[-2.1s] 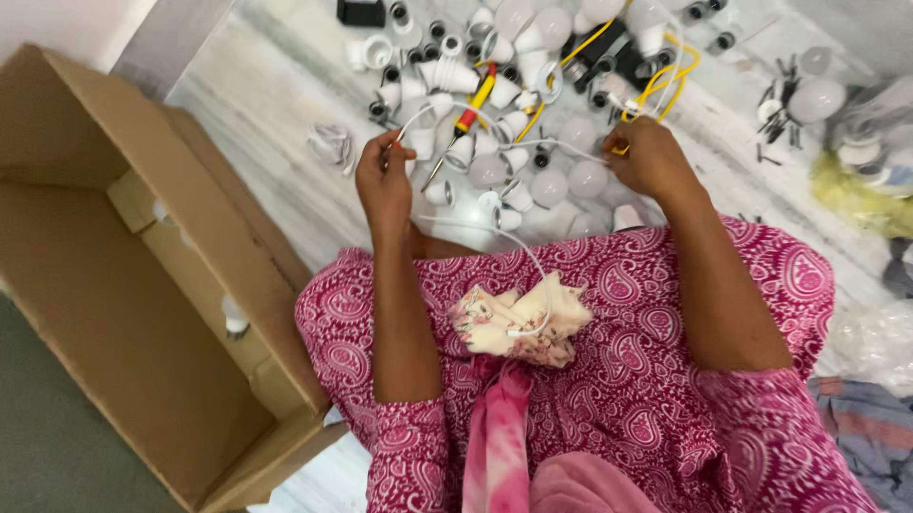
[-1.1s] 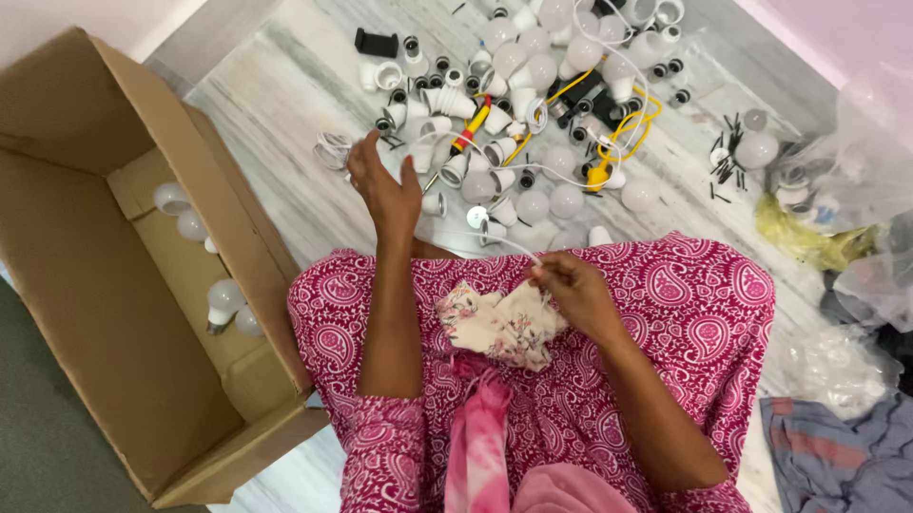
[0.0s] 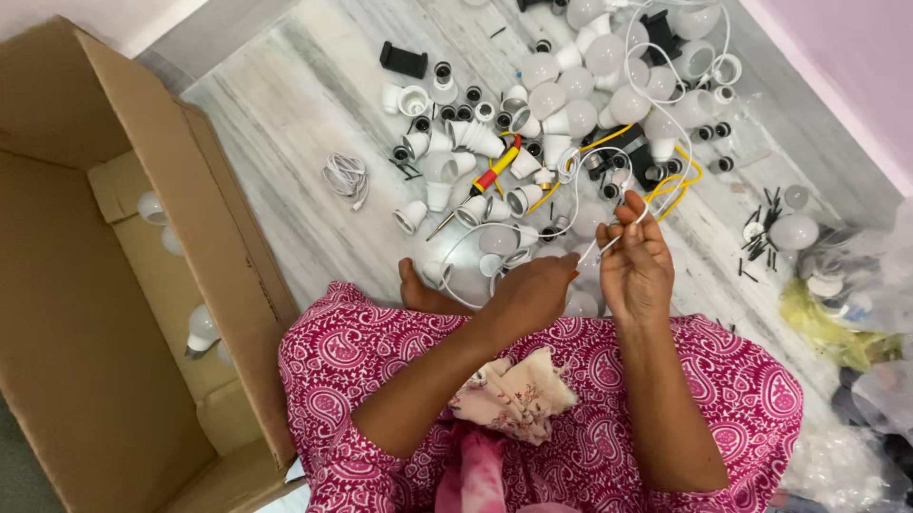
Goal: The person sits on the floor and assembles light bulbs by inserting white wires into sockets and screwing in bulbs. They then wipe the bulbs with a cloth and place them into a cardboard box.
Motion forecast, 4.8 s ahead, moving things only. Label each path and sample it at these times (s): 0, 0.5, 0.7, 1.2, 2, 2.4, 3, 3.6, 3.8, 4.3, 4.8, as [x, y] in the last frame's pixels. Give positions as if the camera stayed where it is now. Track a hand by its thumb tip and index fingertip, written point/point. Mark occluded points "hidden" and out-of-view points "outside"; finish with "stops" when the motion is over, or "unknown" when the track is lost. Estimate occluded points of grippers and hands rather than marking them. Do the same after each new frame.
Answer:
white cable: [549, 235] [565, 240] [568, 212] [570, 246] [581, 230] [570, 257] [595, 263] [585, 267] [552, 260] [591, 251] [571, 259]
left hand: [565, 281]/[573, 265] [532, 280]/[535, 277] [541, 266]/[547, 248] outside/[674, 505] [612, 487]/[612, 485] [641, 488]/[643, 492] [570, 269]/[588, 242] [577, 294]/[575, 293] [535, 268]/[526, 266] [566, 275]/[574, 265] [553, 275]/[554, 275]
right hand: [634, 227]/[634, 196] [628, 221]/[616, 201] [629, 213]/[619, 192] [688, 205]/[689, 191] [687, 205]/[692, 190] [616, 231]/[632, 201] [613, 289]/[586, 291] [609, 245]/[613, 215] [559, 278]/[543, 251] [637, 277]/[615, 241] [575, 263]/[574, 233]

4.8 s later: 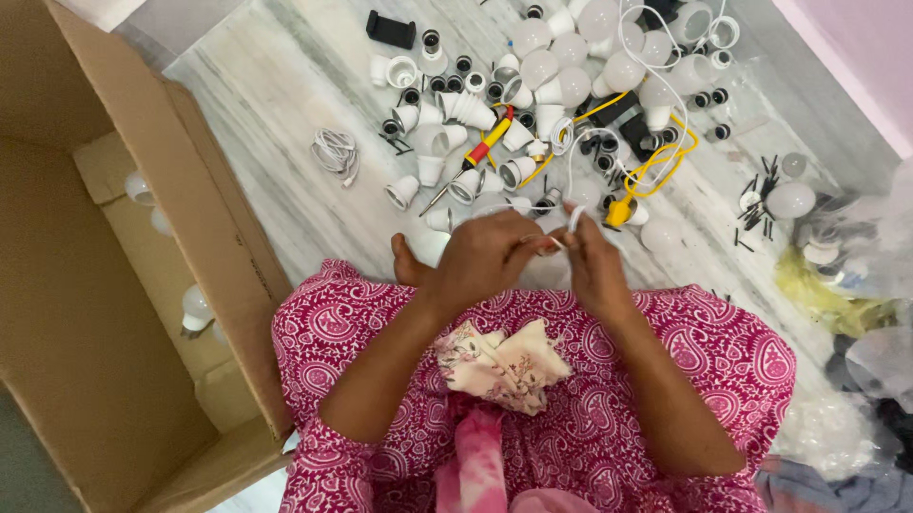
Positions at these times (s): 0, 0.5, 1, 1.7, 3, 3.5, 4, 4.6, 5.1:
white cable: [564, 228] [611, 226] [580, 229] [677, 230] [521, 277] [587, 230] [559, 243] [570, 254] [543, 258]
left hand: [545, 243]/[546, 243] [563, 253]/[567, 247] [567, 253]/[569, 238] [613, 315]/[615, 308] [513, 265]/[508, 254] [563, 267]/[565, 252] [531, 229]/[545, 208] [551, 263]/[559, 257] [529, 273]/[526, 265]
right hand: [568, 234]/[567, 204] [652, 252]/[630, 219] [584, 232]/[580, 203] [728, 208]/[719, 178] [531, 304]/[514, 298] [628, 251]/[598, 229] [589, 254]/[553, 234] [604, 256]/[564, 241] [562, 269]/[528, 263]

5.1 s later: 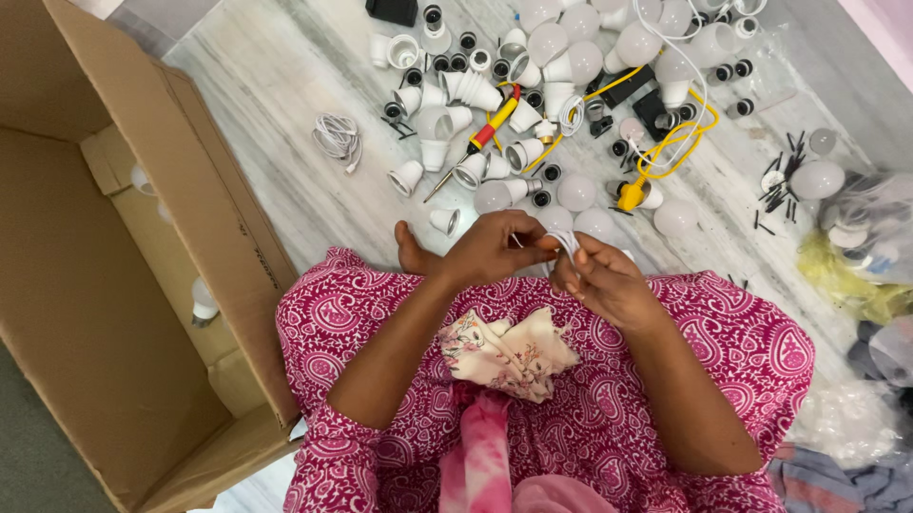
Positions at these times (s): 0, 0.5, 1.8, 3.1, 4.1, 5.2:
white cable: [559, 242] [562, 244] [558, 218] [548, 223] [564, 226] [561, 203]
left hand: [544, 258]/[541, 250] [552, 245]/[556, 227] [542, 228]/[543, 222] [544, 232]/[550, 245] [556, 219]/[568, 227] [555, 219]/[541, 209]
right hand: [578, 253]/[543, 247] [589, 237]/[559, 242] [578, 225]/[559, 230] [562, 228]/[546, 231] [590, 210]/[579, 206] [584, 203]/[568, 207]

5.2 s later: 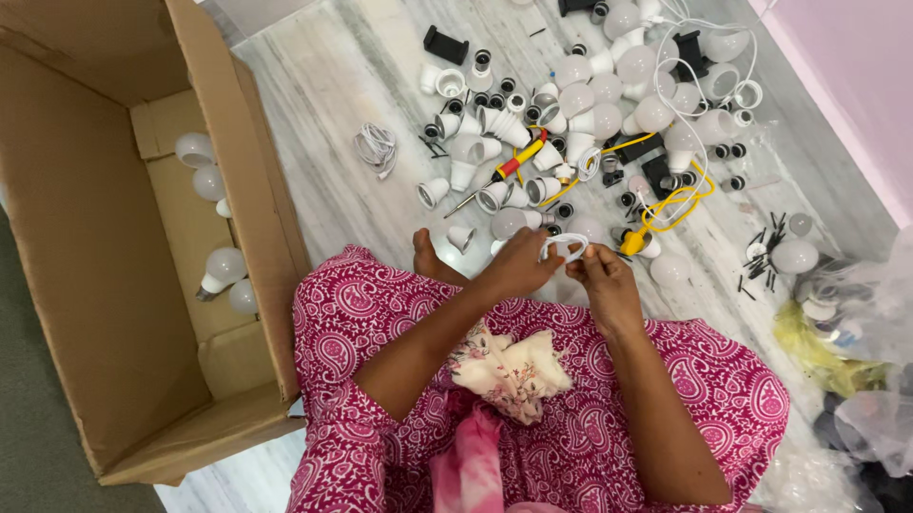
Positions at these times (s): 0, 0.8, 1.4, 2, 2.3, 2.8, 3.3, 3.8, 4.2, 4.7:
white cable: [566, 247] [559, 235] [551, 243] [562, 238] [566, 237] [582, 241] [489, 172] [372, 144] [362, 153] [382, 165]
white cable: [678, 114] [678, 114] [678, 114] [678, 114] [678, 114] [678, 114] [678, 114] [678, 114] [678, 114] [681, 161]
left hand: [559, 260]/[547, 250] [548, 239]/[552, 224] [545, 235]/[542, 228] [564, 250]/[557, 256] [565, 248]/[566, 249] [553, 251]/[551, 244] [490, 180]/[488, 190] [378, 143]/[381, 153] [354, 152]/[351, 166] [487, 202]/[479, 178]
right hand: [587, 250]/[572, 251] [564, 261]/[568, 244] [568, 272]/[560, 266] [580, 246]/[599, 246] [582, 247]/[588, 233] [571, 262]/[581, 256] [577, 257]/[602, 228] [573, 264]/[588, 237] [575, 260]/[589, 233] [619, 235]/[631, 219]

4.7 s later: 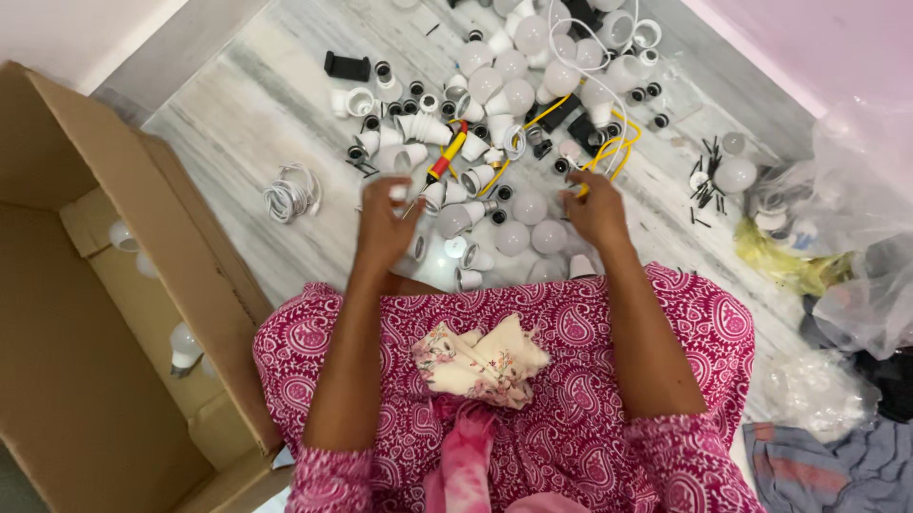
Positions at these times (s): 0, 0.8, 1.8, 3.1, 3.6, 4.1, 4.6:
white cable: [606, 107] [453, 217] [455, 279] [512, 266] [516, 249] [517, 231] [479, 198]
left hand: [421, 202]/[407, 181] [469, 226]/[461, 185] [466, 239]/[473, 216] [487, 241]/[515, 239] [510, 249]/[515, 243] [506, 255]/[513, 244] [265, 200]/[297, 168]
right hand: [563, 197]/[571, 178] [480, 272]/[471, 267] [510, 404]/[486, 409] [545, 244]/[549, 239] [544, 239]/[541, 229] [534, 243]/[541, 246] [607, 208]/[612, 205]

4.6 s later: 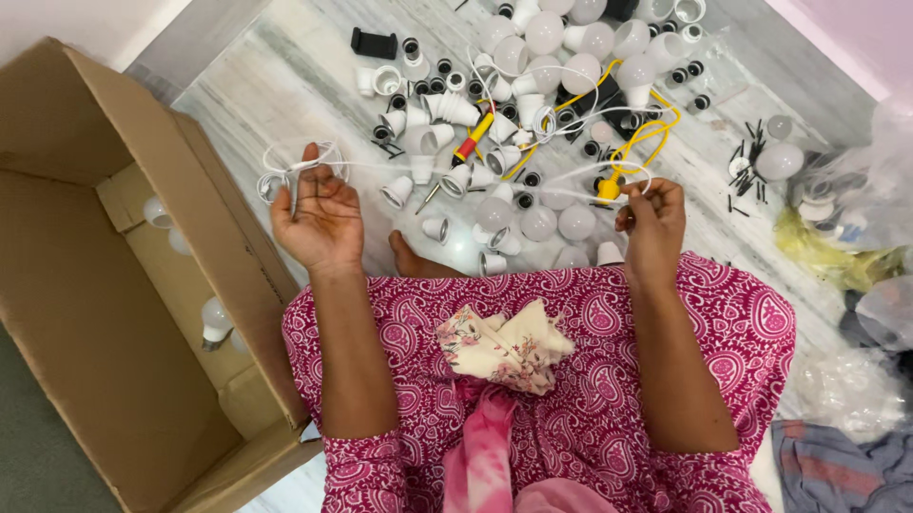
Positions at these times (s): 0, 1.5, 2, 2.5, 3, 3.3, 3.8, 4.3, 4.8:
white cable: [499, 178] [520, 235] [532, 228] [549, 206] [578, 224] [511, 234] [620, 209] [520, 220] [610, 212]
left hand: [280, 181]/[312, 148] [465, 223]/[463, 170] [506, 237]/[512, 226] [528, 230]/[534, 212] [547, 252]/[548, 247] [508, 229]/[501, 218] [583, 269]/[594, 261] [496, 215]/[496, 212] [544, 243]/[554, 248]
right hand: [636, 188]/[641, 185] [561, 265]/[546, 266] [567, 252]/[548, 248] [576, 242]/[556, 211] [600, 210]/[618, 169] [526, 268]/[507, 231] [666, 200]/[670, 162] [545, 240]/[534, 212] [660, 216]/[656, 165]

